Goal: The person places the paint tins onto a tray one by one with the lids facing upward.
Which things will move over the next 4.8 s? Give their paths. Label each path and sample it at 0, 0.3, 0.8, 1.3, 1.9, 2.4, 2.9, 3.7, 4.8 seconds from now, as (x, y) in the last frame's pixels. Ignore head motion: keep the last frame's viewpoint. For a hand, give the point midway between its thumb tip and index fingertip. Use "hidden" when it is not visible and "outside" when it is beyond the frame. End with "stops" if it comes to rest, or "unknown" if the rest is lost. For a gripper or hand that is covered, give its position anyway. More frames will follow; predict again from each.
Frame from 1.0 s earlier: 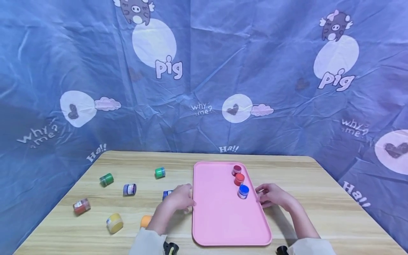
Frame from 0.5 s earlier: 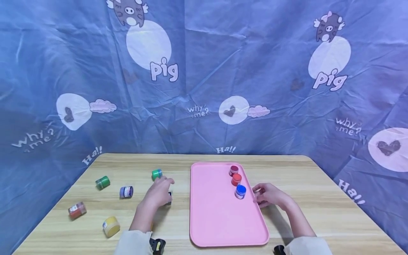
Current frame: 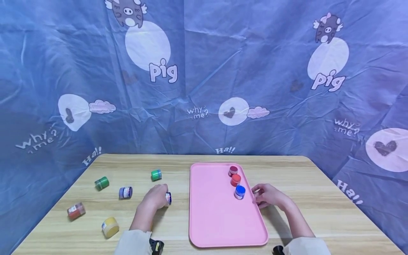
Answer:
dark blue paint tin: (168, 198) (169, 196) (167, 197) (169, 199) (171, 201) (172, 202) (171, 201) (173, 198) (202, 177)
left hand: (170, 203) (173, 201) (169, 202) (170, 206) (173, 201) (175, 202) (174, 205) (175, 204) (207, 180)

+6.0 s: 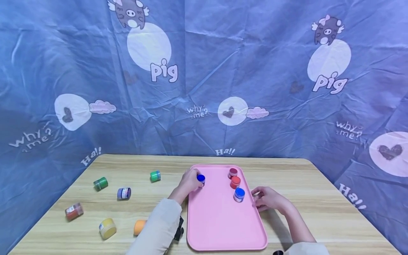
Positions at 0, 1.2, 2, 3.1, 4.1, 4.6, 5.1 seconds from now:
orange paint tin: (140, 227) (140, 227) (140, 227) (141, 226) (143, 223) (149, 218) (167, 199)
left hand: (206, 183) (197, 182) (158, 213) (148, 232) (146, 232) (154, 225) (175, 205)

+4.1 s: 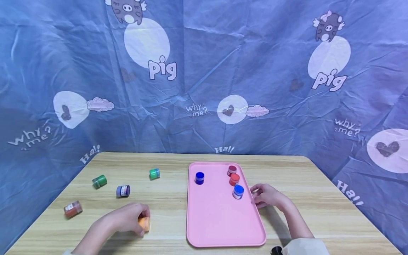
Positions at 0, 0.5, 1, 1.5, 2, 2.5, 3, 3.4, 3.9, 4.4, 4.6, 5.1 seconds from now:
orange paint tin: (144, 223) (150, 218) (168, 199) (187, 190) (193, 185) (197, 185) (199, 187) stops
left hand: (147, 231) (154, 225) (175, 204) (194, 194) (200, 188) (202, 188) (202, 191) (202, 193) (202, 193) (202, 193) (203, 192) (203, 190)

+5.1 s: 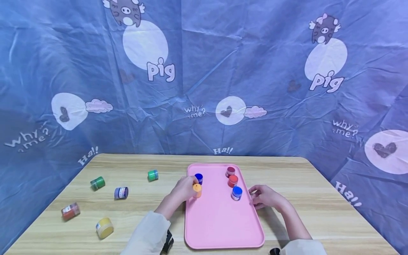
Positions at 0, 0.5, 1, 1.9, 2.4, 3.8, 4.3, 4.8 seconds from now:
green paint tin: (152, 175) (152, 175) (153, 174) (155, 174) (155, 174) (178, 177) (186, 183) (193, 189)
left hand: (201, 191) (186, 168) (172, 165) (157, 178) (157, 179) (184, 182) (192, 186) (200, 193)

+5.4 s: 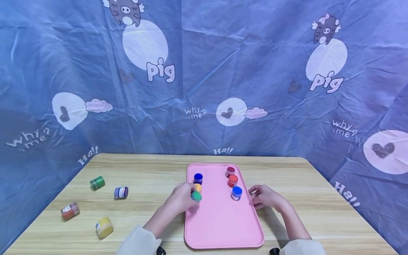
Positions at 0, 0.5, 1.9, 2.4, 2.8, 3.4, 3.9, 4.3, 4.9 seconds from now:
yellow paint tin: (104, 227) (104, 227) (104, 227) (104, 227) (104, 227) (105, 227) (105, 226) (107, 224) (124, 214)
left hand: (201, 202) (201, 207) (183, 187) (142, 197) (110, 229) (107, 230) (108, 232) (111, 229) (131, 219)

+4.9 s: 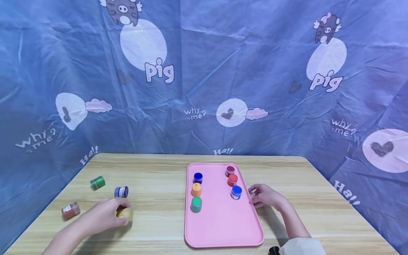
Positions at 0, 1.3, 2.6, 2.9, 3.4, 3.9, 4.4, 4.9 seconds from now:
yellow paint tin: (125, 214) (176, 207) (197, 215) (196, 221) (196, 223) stops
left hand: (131, 219) (183, 212) (201, 222) (202, 227) (202, 230) (203, 226) (182, 199) (143, 188)

